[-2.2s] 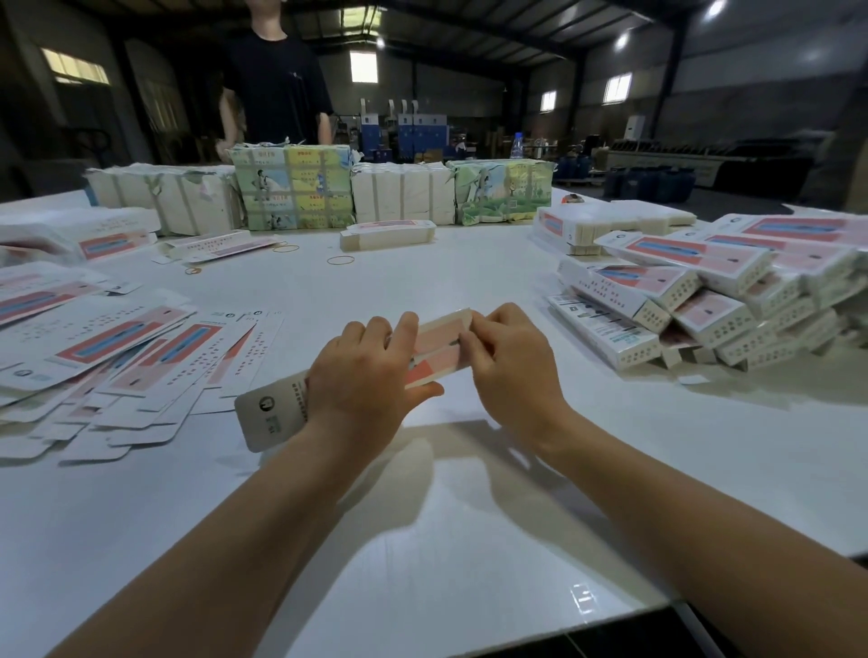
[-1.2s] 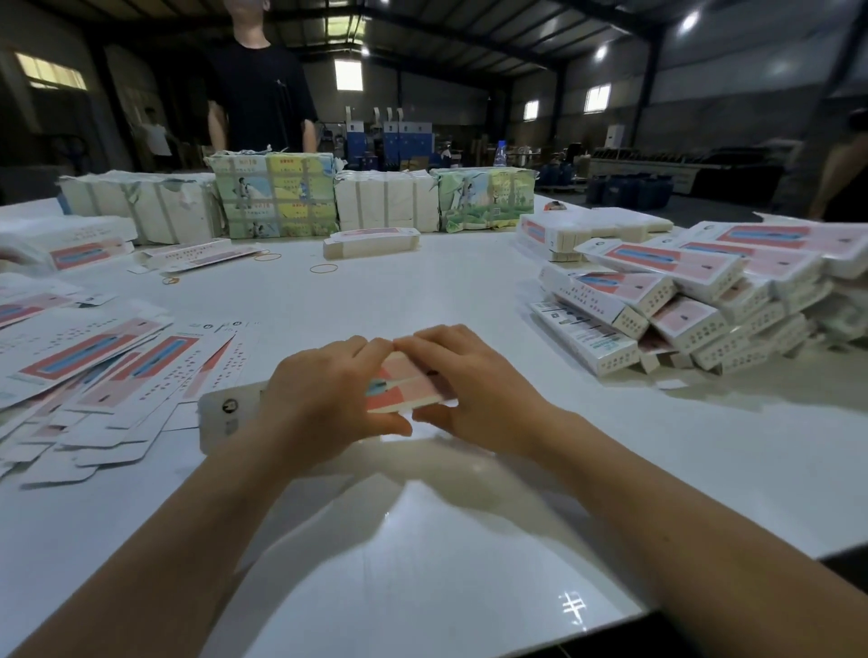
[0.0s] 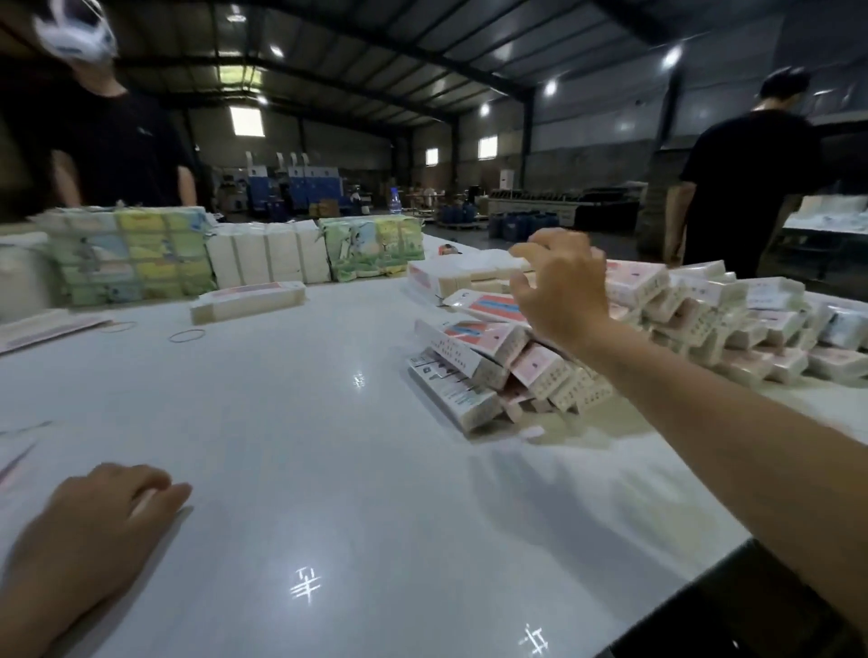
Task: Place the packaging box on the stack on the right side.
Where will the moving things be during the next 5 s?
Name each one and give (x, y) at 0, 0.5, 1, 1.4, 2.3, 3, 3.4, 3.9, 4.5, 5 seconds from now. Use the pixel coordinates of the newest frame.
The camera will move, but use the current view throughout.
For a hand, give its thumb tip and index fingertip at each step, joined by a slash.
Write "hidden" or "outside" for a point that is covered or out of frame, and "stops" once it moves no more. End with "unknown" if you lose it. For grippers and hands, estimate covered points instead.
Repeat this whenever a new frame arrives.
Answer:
pink and white packaging box: (608, 275) hidden hidden hidden (564, 285) stops
pink and white packaging box: outside outside outside outside (220, 395) (172, 485) (153, 498) (186, 476) (158, 479) (156, 492)
left hand: (175, 495)/(161, 510) (170, 481)/(169, 485) outside outside (173, 412)/(195, 386) (282, 490)/(231, 392) (276, 519)/(232, 418) (249, 505)/(208, 424) (246, 485)/(204, 439) (257, 493)/(215, 448)
right hand: (516, 269)/(513, 246) (259, 478)/(257, 479) (277, 495)/(263, 489) (252, 481)/(243, 474) (333, 371)/(275, 404) (274, 425)/(255, 432) (299, 444)/(273, 435) (313, 424)/(292, 423) (288, 419)/(259, 394) (280, 414)/(247, 409)

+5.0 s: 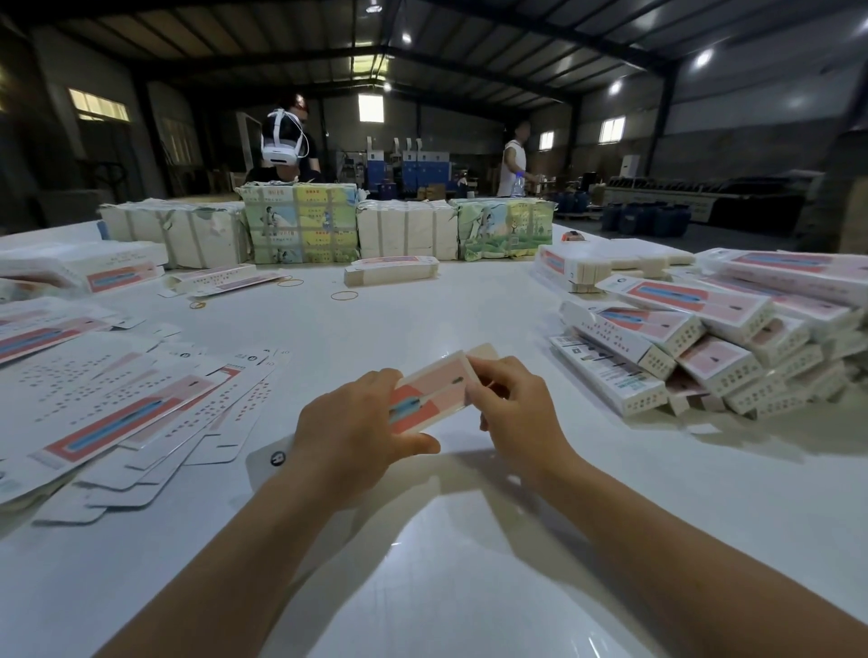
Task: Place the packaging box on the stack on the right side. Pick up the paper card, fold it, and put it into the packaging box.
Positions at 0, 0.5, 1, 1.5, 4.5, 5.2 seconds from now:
pink and white packaging box: (377, 414) (386, 417) (371, 422) (370, 416) (757, 272) (757, 272)
pink and white packaging box: (98, 415) (98, 415) (98, 415) (98, 415) hidden (69, 408)
left hand: (440, 434)/(404, 389) (438, 434)/(403, 389) (439, 425)/(401, 378) (429, 422)/(399, 360) (439, 450)/(420, 432) (261, 372)/(249, 354)
right hand: (467, 367)/(445, 357) (458, 386)/(467, 363) (466, 367)/(453, 385) (471, 371)/(458, 353) (795, 182)/(769, 186) (480, 446)/(466, 438)

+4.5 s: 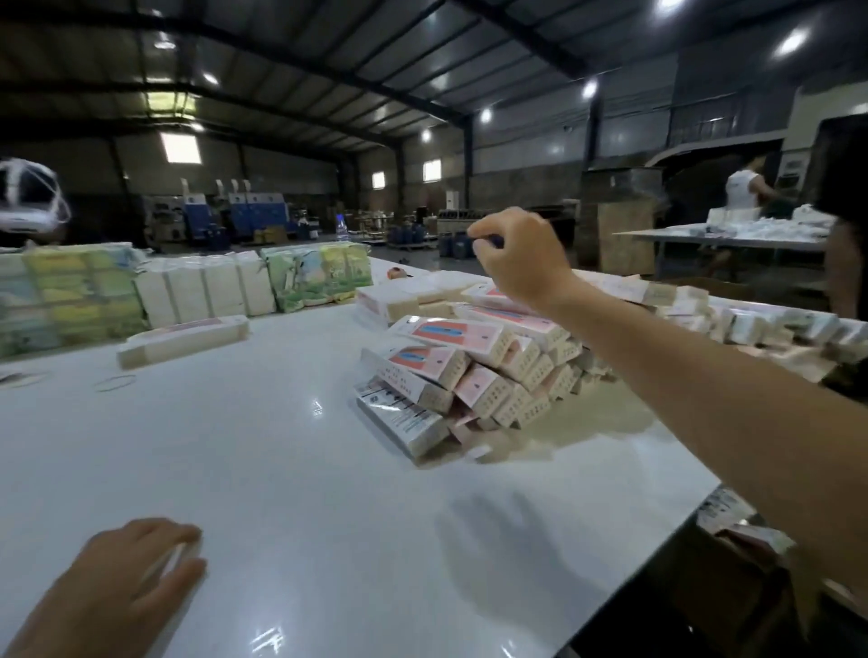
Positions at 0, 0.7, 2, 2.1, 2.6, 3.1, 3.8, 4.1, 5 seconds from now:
pink and white packaging box: hidden outside (77, 584) (64, 585) (34, 599) (47, 561) (60, 588) (52, 596) (41, 588)
left hand: (194, 571)/(190, 546) outside (214, 579)/(179, 466) (201, 571)/(170, 457) (176, 565)/(164, 468) (167, 558)/(125, 502) (179, 586)/(142, 535) (186, 584)/(140, 539) (189, 546)/(153, 500)
right hand: (483, 238)/(472, 240) (271, 536)/(252, 533) (240, 489)/(229, 489) (241, 491)/(223, 488) (255, 515)/(219, 521) (294, 437)/(285, 427) (242, 502)/(252, 421) (236, 505)/(203, 487) (214, 486)/(208, 452)

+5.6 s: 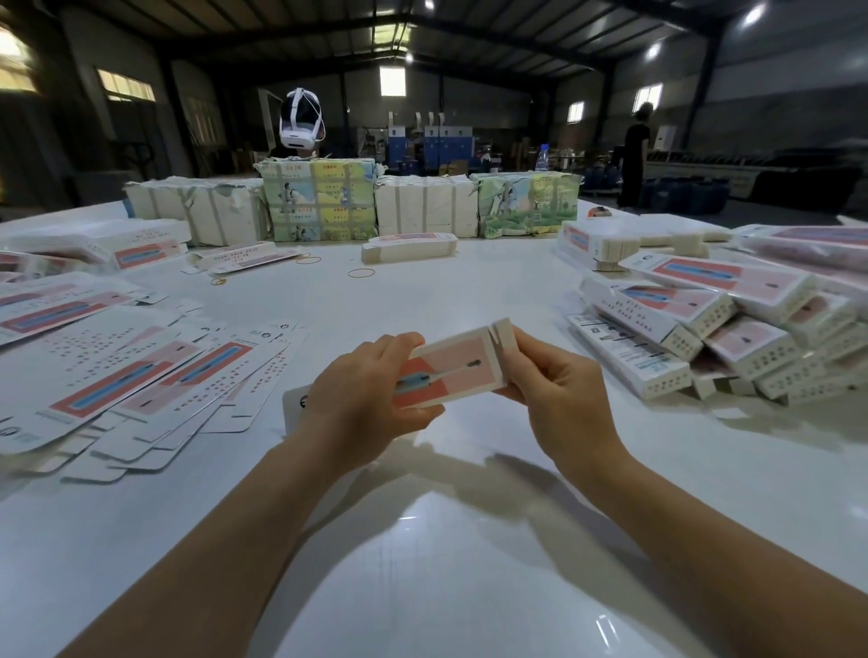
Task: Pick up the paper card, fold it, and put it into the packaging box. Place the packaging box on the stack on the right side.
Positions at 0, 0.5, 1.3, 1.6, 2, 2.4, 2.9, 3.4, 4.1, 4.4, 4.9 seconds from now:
pink and white packaging box: (400, 380) (392, 387) (390, 407) (639, 200) outside (823, 223) stops
pink and white packaging box: (95, 380) (95, 380) (95, 380) (95, 380) (95, 380) (95, 380) (95, 380) (102, 388) (395, 379) (423, 398) (406, 389)
left hand: (439, 401)/(421, 335) (447, 399)/(424, 339) (433, 425)/(416, 360) (382, 388)/(359, 356) (386, 403)/(361, 388) (388, 390)/(371, 371) (343, 366)/(344, 370) (150, 383)/(44, 357) (413, 347)/(414, 328) (477, 438)/(437, 346) (452, 418)/(432, 328)
right hand: (502, 329)/(478, 327) (502, 361)/(485, 369) (471, 430)/(441, 376) (669, 225)/(670, 187) outside (641, 205)/(632, 175) (471, 401)/(459, 394) (478, 413)/(464, 405) (514, 328)/(487, 355) (487, 364)/(482, 380) (489, 367)/(473, 369)

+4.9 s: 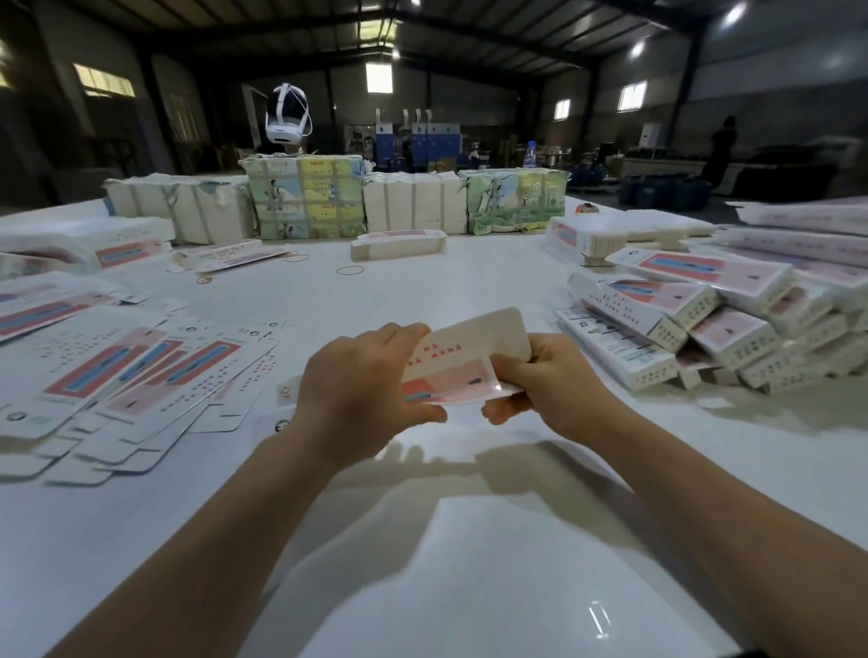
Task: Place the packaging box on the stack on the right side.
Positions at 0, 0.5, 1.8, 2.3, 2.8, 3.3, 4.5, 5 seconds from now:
pink and white packaging box: (400, 380) (403, 393) (396, 371) (392, 371) (386, 375) (386, 387) (375, 388) (386, 378)
left hand: (446, 409)/(424, 320) (461, 439)/(443, 330) (433, 407)/(396, 362) (437, 398)/(401, 359) (444, 390)/(413, 351) (459, 393)/(419, 341) (447, 400)/(408, 340) (440, 403)/(409, 338)
right hand: (482, 358)/(466, 359) (471, 390)/(451, 367) (494, 341)/(484, 345) (487, 341)/(478, 321) (487, 347)/(483, 311) (477, 367)/(481, 286) (480, 338)/(462, 322) (491, 333)/(468, 314)

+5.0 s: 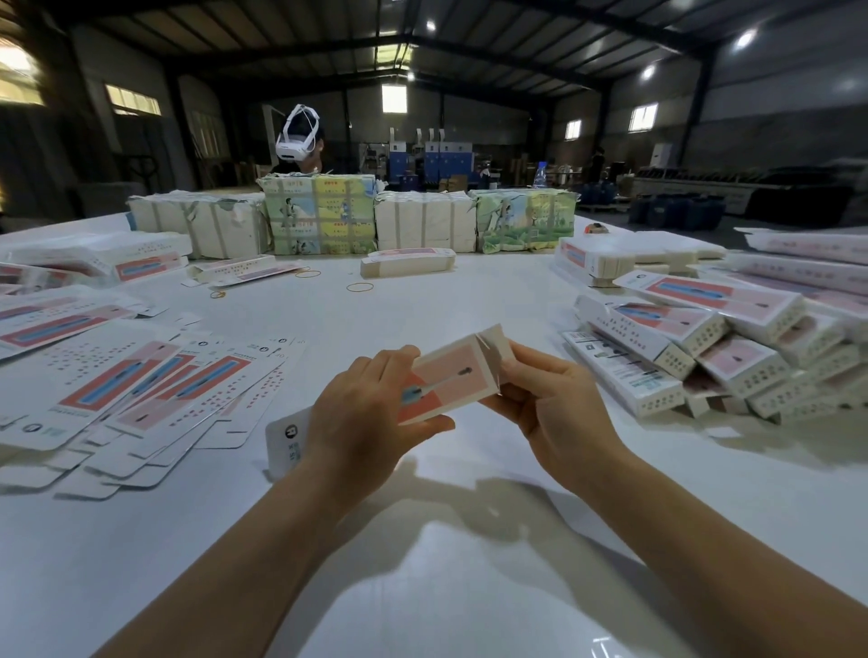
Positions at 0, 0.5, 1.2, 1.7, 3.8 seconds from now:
pink and white packaging box: (391, 402) (382, 408) (381, 409) (381, 417) (787, 274)
left hand: (444, 427)/(415, 361) (443, 437)/(412, 367) (448, 412)/(420, 377) (465, 431)/(418, 387) (389, 434)/(382, 418)
right hand: (495, 360)/(473, 340) (501, 367)/(464, 368) (477, 384)/(467, 352) (474, 382)/(476, 339) (785, 267)/(801, 274)

